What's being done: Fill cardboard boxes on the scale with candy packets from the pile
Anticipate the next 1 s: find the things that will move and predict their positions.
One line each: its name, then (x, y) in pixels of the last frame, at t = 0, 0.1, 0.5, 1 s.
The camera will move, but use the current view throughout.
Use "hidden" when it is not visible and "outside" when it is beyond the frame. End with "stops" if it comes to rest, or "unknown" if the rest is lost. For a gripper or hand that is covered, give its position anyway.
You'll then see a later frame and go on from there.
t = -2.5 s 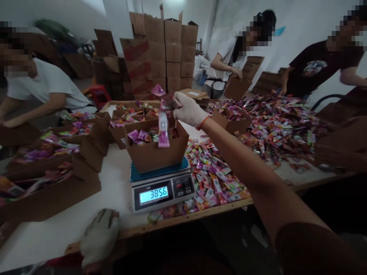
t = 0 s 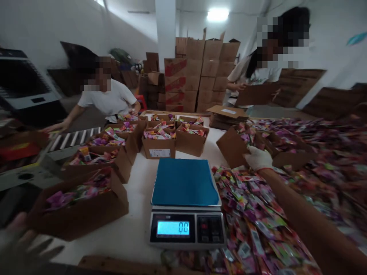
open cardboard box of candy packets: (80, 203) (80, 203) (89, 188) (99, 171)

